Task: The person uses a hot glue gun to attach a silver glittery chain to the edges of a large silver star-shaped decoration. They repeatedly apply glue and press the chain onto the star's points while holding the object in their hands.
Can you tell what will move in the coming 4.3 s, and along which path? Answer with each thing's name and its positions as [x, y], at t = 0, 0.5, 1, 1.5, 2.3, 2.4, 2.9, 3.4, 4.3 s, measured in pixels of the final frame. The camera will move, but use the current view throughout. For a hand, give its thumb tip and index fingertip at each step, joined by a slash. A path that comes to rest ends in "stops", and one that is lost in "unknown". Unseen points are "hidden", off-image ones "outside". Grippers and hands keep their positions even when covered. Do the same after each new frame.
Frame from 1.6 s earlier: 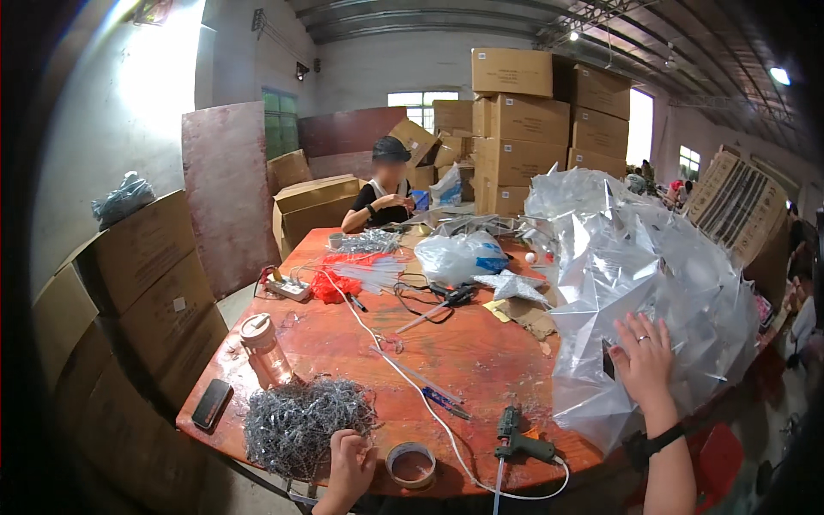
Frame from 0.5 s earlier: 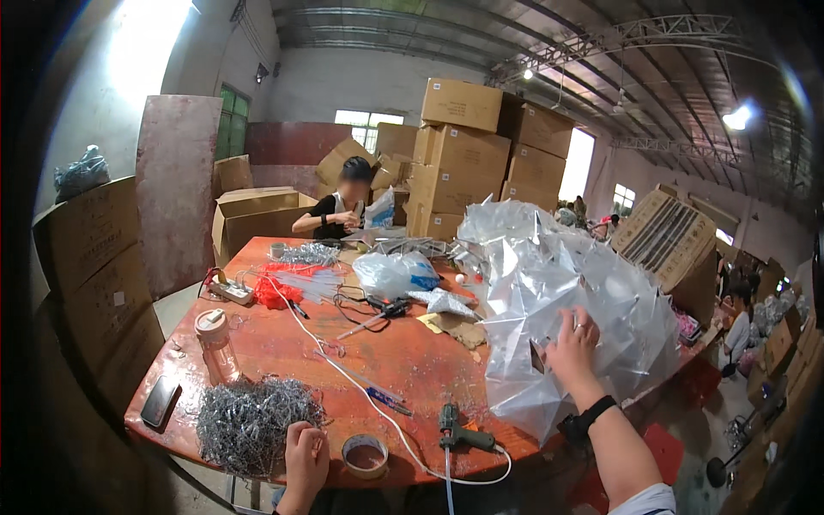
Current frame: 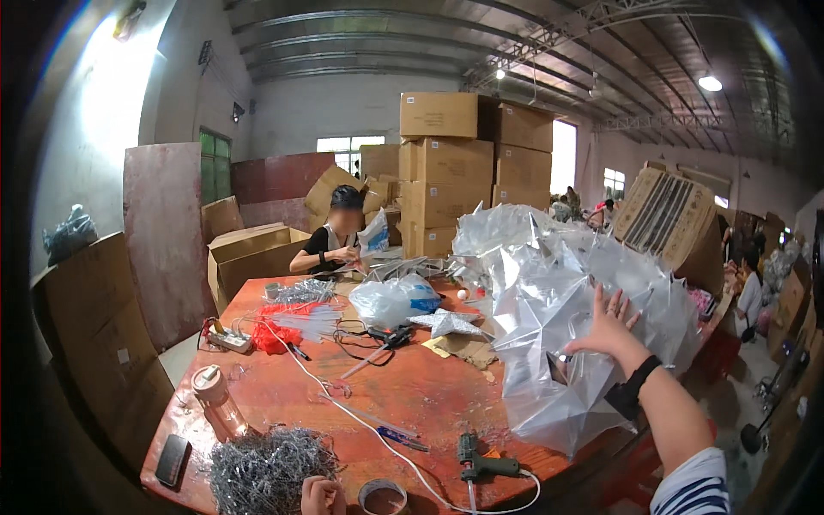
left hand: [339, 493]/[335, 489] [337, 495]/[332, 491] [335, 496]/[331, 491] [339, 493]/[338, 489] [340, 493]/[339, 491] [339, 493]/[339, 491] [337, 491]/[334, 491] [334, 490]/[330, 489] [321, 487]/[318, 485]
right hand: [567, 352]/[603, 284] [586, 340]/[598, 281] [607, 321]/[600, 283] [582, 339]/[597, 277] [592, 325]/[606, 283] [595, 320]/[604, 289] [603, 306]/[603, 290] [613, 293]/[609, 291] [569, 377]/[593, 377]

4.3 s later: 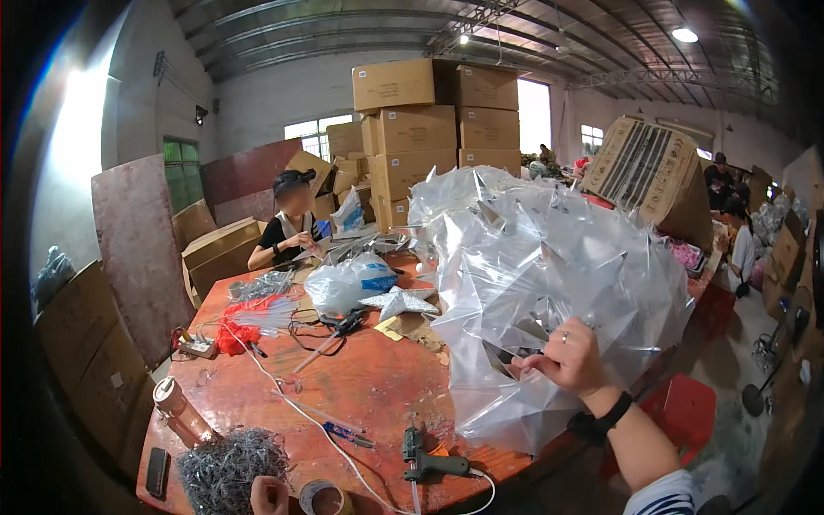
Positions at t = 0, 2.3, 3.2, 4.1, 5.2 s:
large silver star: hidden [344, 464] [337, 471] [347, 490] [349, 491]
dark green hot glue gun: [424, 458] [424, 458] [432, 454] [430, 452] [382, 507]
left hand: [283, 487]/[280, 485] [287, 483]/[270, 477] outside/[289, 492] outside/[280, 507] outside/[276, 504]
right hand: [523, 367]/[556, 365] [399, 493]/[353, 461] [464, 459]/[464, 458] [418, 473]/[429, 447] outside/[407, 497]

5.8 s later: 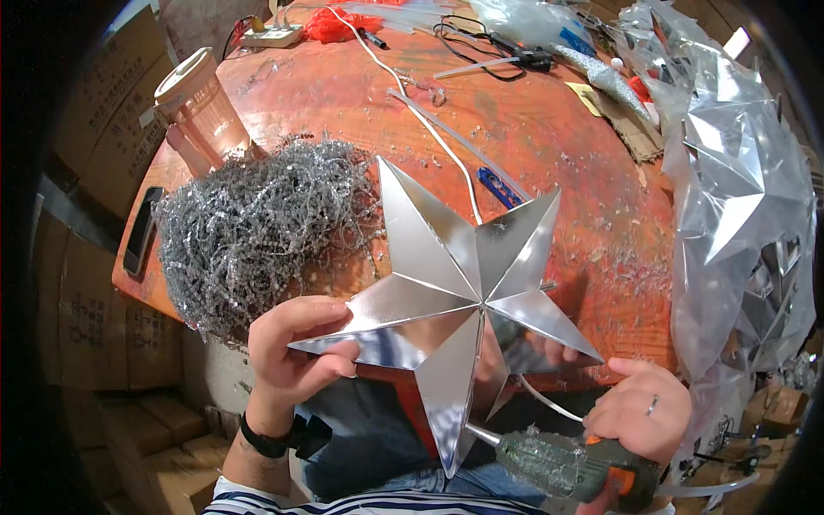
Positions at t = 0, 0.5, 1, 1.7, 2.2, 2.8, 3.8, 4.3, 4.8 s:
large silver star: [482, 305] [480, 305] [474, 310] [500, 332] stops
dark green hot glue gun: [573, 467] [559, 492] [635, 449] [625, 316] stops
silver glittery chain strand: hidden hidden hidden hidden [200, 23] outside [546, 474] [567, 439] [541, 413]
left hand: [364, 376]/[331, 308] [358, 370]/[327, 300] [368, 392]/[344, 324] [282, 258]/[272, 251] unknown
right hand: [583, 437]/[589, 431] [572, 457]/[571, 458] [596, 476]/[626, 417] [646, 349]/[654, 313] [704, 447]/[724, 416] [716, 499]/outside [589, 473]/[564, 481] [605, 456]/[607, 448] [589, 454]/[589, 449]

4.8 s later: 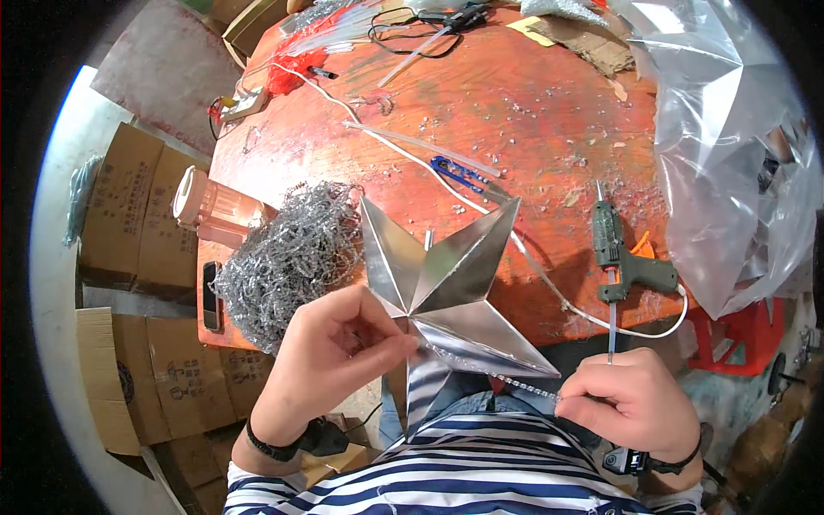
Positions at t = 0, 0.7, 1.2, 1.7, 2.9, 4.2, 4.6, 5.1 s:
large silver star: [408, 315] [410, 314] [414, 315] [416, 317] [411, 319] [430, 305] stops
dark green hot glue gun: [619, 255] [619, 255] [619, 255] [619, 255] [619, 255] [525, 359] [535, 364] [533, 407]
silver glittery chain strand: [496, 375] [485, 352] [500, 356] [497, 354] [491, 353] [451, 309] [464, 312] [486, 321]
left hand: [410, 344]/[396, 339] [409, 316]/[389, 300] [408, 316]/[389, 303] [406, 314]/[387, 304] [350, 325]/[340, 273] [343, 335]/[336, 311] [342, 333]/[338, 311] [343, 336]/[343, 315]
right hand: [559, 415]/[566, 408] [551, 410]/[568, 400] [579, 401]/[586, 397] [575, 388]/[578, 395] [638, 317]/[640, 265] [503, 448]/[558, 338] [513, 450]/[572, 346] [519, 489]/[568, 378]

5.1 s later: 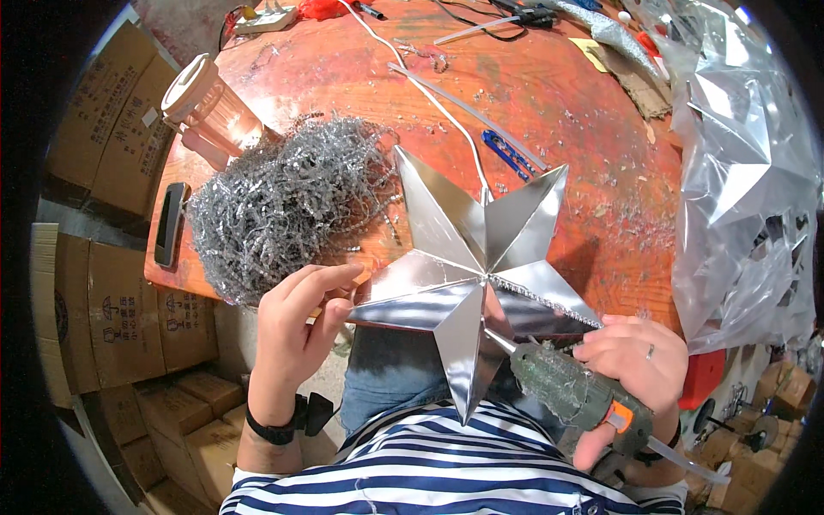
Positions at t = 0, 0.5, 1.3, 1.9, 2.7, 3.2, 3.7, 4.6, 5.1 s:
large silver star: [485, 277] [485, 274] [486, 268] [484, 262] [472, 302] stops
dark green hot glue gun: [579, 393] [570, 410] [562, 436] [574, 440] [622, 280] [642, 287] stops
silver glittery chain strand: [551, 304] [549, 304] [552, 301] [553, 297] [577, 220] stops
silver glittery chain strand: hidden hidden hidden hidden hidden hidden hidden [560, 328] [540, 320]
left hand: [352, 296]/[353, 271] [350, 300]/[355, 277] [355, 309]/[358, 280] [366, 332]/[365, 291] [310, 219]/[312, 205] unknown
right hand: [556, 474]/[600, 368] [555, 481]/[597, 382] [553, 497]/[584, 406] [562, 496]/[588, 413] [637, 313]/[640, 275] [695, 354]/[730, 281] [669, 502]/[517, 422] [651, 364]/[640, 374] [633, 358]/[626, 365]

